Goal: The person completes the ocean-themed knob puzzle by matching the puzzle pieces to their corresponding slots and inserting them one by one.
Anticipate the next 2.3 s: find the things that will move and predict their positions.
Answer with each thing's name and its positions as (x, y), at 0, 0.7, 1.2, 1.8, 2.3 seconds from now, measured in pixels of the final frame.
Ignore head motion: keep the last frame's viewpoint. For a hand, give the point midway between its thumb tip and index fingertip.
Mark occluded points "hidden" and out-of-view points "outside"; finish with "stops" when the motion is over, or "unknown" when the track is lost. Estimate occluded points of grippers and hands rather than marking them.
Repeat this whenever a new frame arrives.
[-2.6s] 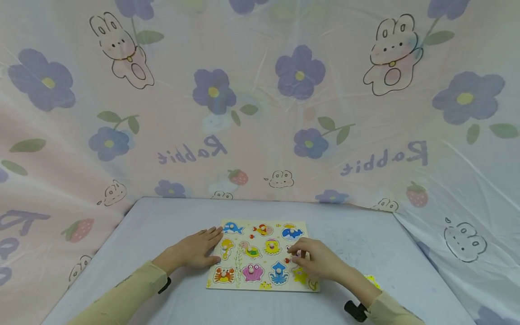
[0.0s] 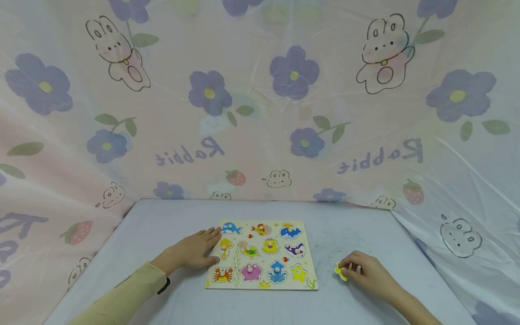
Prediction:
yellow starfish puzzle piece: (341, 271) (306, 267) (299, 272) stops
right hand: (343, 273) (308, 267) (299, 272) (297, 275) (298, 277)

